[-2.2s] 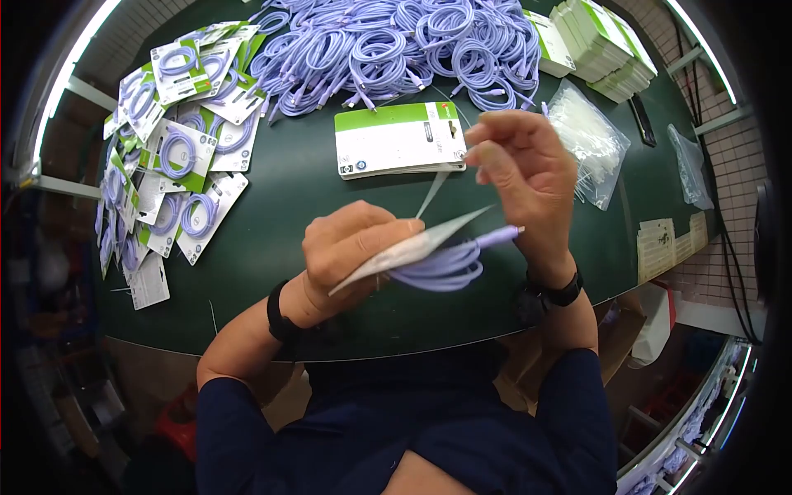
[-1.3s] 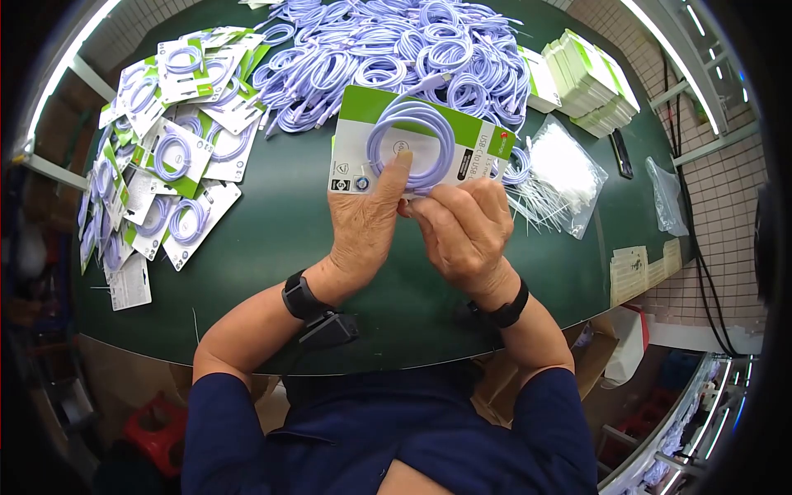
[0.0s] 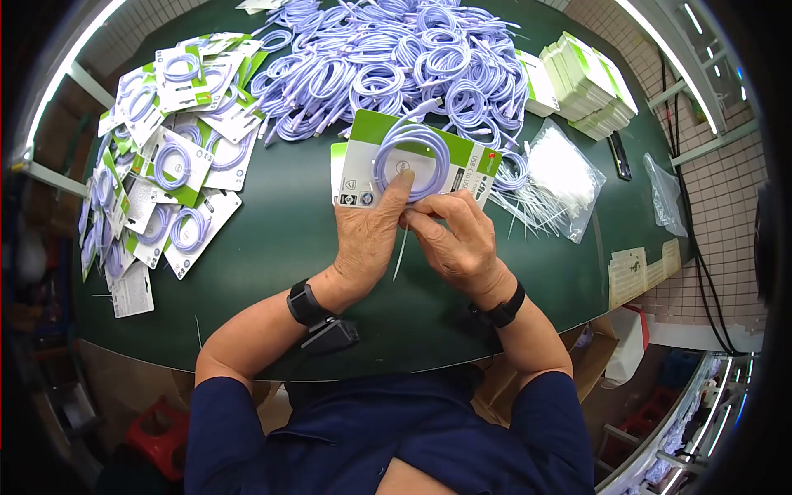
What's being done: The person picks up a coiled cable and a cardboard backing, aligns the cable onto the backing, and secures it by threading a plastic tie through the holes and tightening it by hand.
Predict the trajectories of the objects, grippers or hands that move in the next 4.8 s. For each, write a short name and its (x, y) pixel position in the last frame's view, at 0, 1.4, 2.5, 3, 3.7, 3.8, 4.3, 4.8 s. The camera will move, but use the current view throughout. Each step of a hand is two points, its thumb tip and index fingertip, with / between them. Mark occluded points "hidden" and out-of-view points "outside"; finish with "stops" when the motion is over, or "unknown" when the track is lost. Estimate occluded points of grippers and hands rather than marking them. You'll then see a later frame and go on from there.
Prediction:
green and white backing card: (418, 163) (416, 141) (419, 144) (425, 150) (431, 151) stops
coiled lavender cable: (412, 161) (418, 137) (421, 146) (426, 155) (430, 156) stops
white zip tie: (402, 247) (408, 246) (410, 248) (414, 231) (427, 187) (426, 190) (442, 200) (429, 211)
left hand: (406, 173)/(396, 162) (398, 162)/(390, 121) (406, 167)/(394, 134) (410, 168)/(406, 140) (417, 169)/(420, 152) (419, 170)/(422, 154) stops
right hand: (419, 221)/(411, 213) (410, 208)/(408, 204) (404, 219)/(411, 213) (413, 216)/(424, 216) (438, 185)/(435, 173) (440, 191)/(433, 176) (431, 224)/(423, 213) (443, 217)/(439, 203)

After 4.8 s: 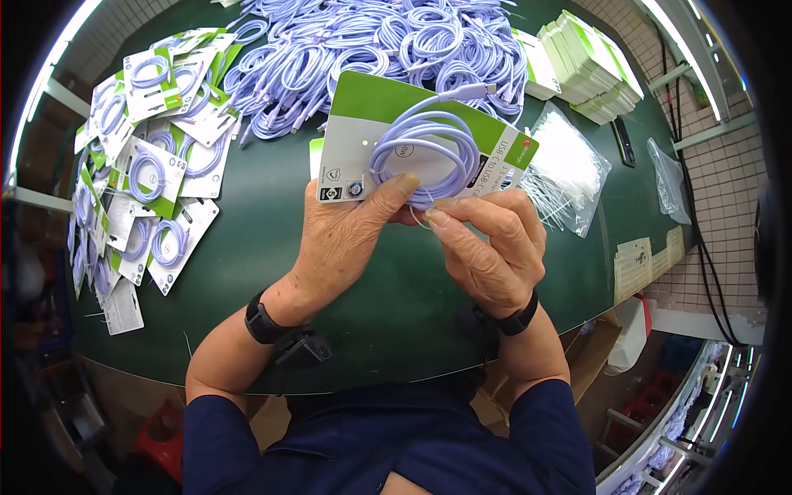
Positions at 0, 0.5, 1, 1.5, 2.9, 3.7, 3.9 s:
green and white backing card: (423, 146) (426, 148) (433, 157) (431, 157) (474, 209) (449, 200) (447, 202)
coiled lavender cable: (424, 157) (428, 159) (431, 166) (426, 156) (464, 219) (442, 202) (442, 207)
left hand: (410, 177)/(410, 155) (412, 179)/(410, 154) (413, 188)/(415, 169) (410, 177)/(413, 161) (444, 228)/(448, 188) (427, 210)/(438, 186) (428, 217)/(439, 186)
right hand: (435, 225)/(430, 215) (434, 213)/(432, 211) (434, 208)/(435, 201) (434, 203)/(435, 193) (465, 208)/(445, 161) (431, 186)/(426, 166) (446, 170)/(438, 168)

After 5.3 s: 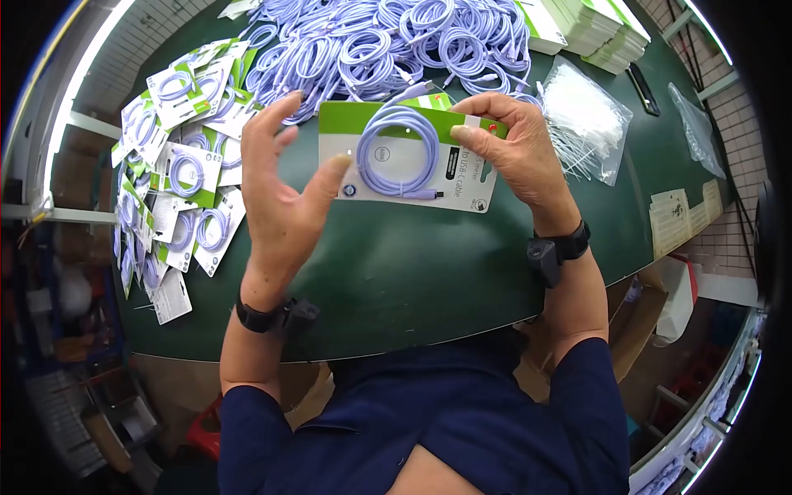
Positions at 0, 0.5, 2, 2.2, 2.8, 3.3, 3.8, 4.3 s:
green and white backing card: (411, 156) (415, 186) (412, 174) (422, 170) (419, 175) (443, 194) (453, 216) (462, 224)
coiled lavender cable: (397, 151) (402, 189) (409, 180) (411, 178) (401, 184) (426, 201) (440, 221) (448, 227)
white zip tie: (401, 189) hidden hidden hidden (412, 204) (432, 170) (443, 187) (450, 196)
white zip tie: hidden hidden hidden hidden hidden (536, 165) (491, 161) (459, 178)
left hand: (340, 148)/(307, 99) (387, 188)/(395, 146) (387, 179)/(393, 169) (390, 178)/(396, 168) (381, 175)/(380, 162) (406, 197)/(410, 190) (418, 218)/(426, 211) (430, 228)/(437, 217)
right hand: (455, 132)/(449, 117) (430, 166)/(422, 136) (429, 172)/(438, 161) (455, 154)/(463, 142) (525, 150)/(528, 147) (542, 138)/(546, 135) (485, 116)/(486, 121) (454, 138)/(454, 144)

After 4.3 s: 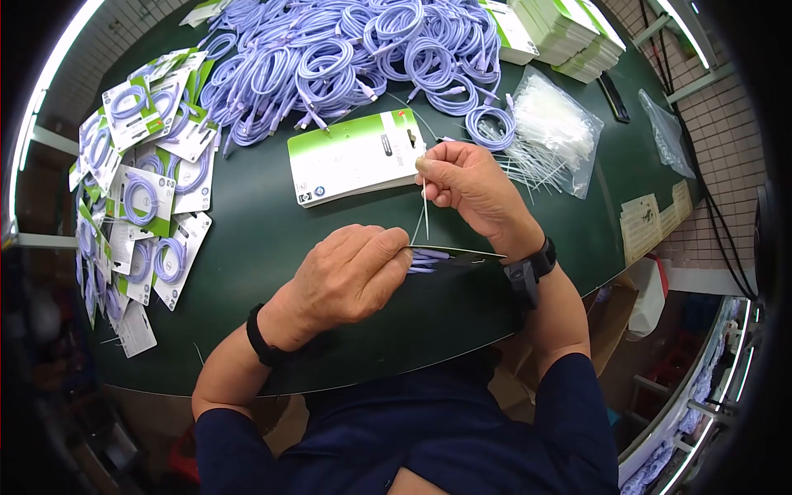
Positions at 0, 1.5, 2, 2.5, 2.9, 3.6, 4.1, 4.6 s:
white zip tie: (426, 204) (415, 208) (419, 207) (418, 206) (418, 205) (416, 205) (419, 247) (416, 251)
right hand: (420, 160)/(420, 167) (413, 183)/(414, 188) (417, 181)/(418, 187) (416, 182)/(418, 187) (415, 180)/(415, 185) (414, 179)/(414, 181) (412, 218)/(413, 215) (416, 225)/(417, 222)

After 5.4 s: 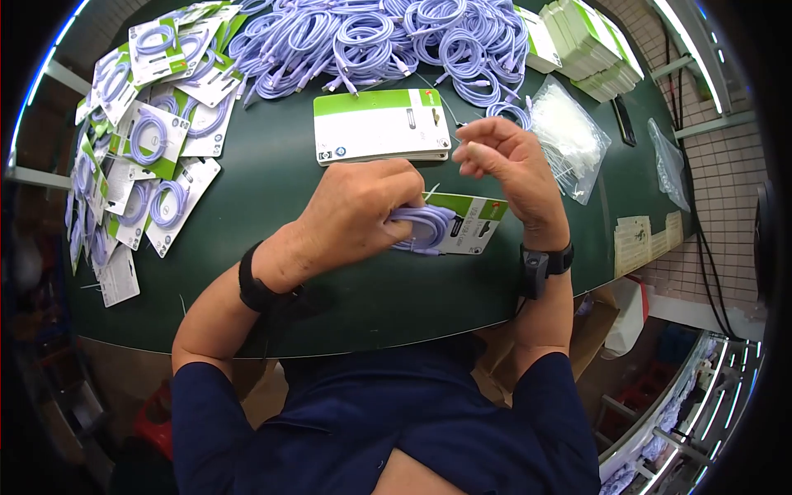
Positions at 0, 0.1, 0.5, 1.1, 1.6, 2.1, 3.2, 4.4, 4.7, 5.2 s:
green and white backing card: (431, 223) (429, 221) (414, 221) (416, 225) (415, 226) (417, 230) (408, 220) (401, 210) stops
coiled lavender cable: (417, 229) (415, 227) (409, 220) (412, 223) (412, 226) (415, 230) (402, 222) (394, 213) stops
white zip tie: (431, 193) (429, 182) (423, 179) (415, 174) (419, 171) (423, 171) (430, 228) (418, 182) (417, 182) (408, 188)
left hand: (401, 219)/(406, 204) (401, 216)/(405, 201) (389, 203)/(394, 186) (396, 204)/(399, 188) (397, 207)/(401, 194) (398, 210)/(403, 199) (394, 199)/(403, 187) (385, 193)/(391, 179) stops
right hand: (460, 160)/(455, 143) (464, 155)/(461, 136) (415, 184)/(419, 170) (416, 161)/(425, 158) (417, 152)/(428, 151) (419, 147)/(431, 146) (426, 219)/(410, 202) (419, 205)/(421, 205) (421, 207)/(419, 203) (416, 211)/(404, 208)

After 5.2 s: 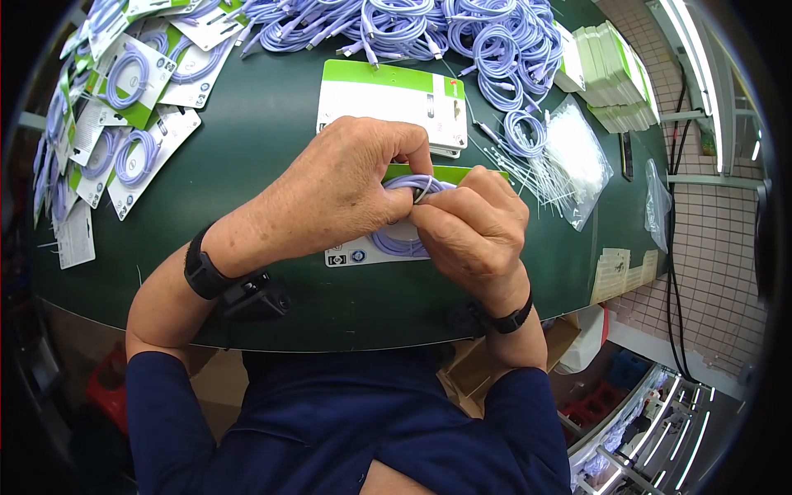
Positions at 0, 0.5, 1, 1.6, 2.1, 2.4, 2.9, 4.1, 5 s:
green and white backing card: (418, 215) (425, 211) (462, 235) (460, 247) (446, 235) (442, 234) (428, 251) (471, 196) (467, 121)
coiled lavender cable: (410, 217) (413, 213) (434, 238) (438, 250) (431, 237) (425, 236) (411, 250) (439, 206) (444, 143)
white zip tie: (412, 247) (415, 250) (434, 270) (436, 271) hidden hidden hidden hidden (477, 166)
white zip tie: (426, 187) (429, 180) (439, 221) (440, 201) (436, 189) (431, 192) (428, 201) hidden (414, 111)
left hand: (405, 190)/(410, 179) (391, 182)/(409, 175) (397, 210)/(435, 197) (407, 236)/(449, 226) (407, 230)/(453, 217) (418, 246)/(443, 219) (410, 263)/(420, 240) (429, 201)/(437, 174) (447, 123)/(448, 92)
right hand: (427, 213)/(420, 210) (550, 156)/(557, 147) (436, 230)/(436, 189) (444, 213)/(452, 193) (450, 184)/(456, 184) (447, 185)/(453, 183) (437, 199)/(444, 200) (456, 181)/(457, 172) (469, 153)/(447, 130)

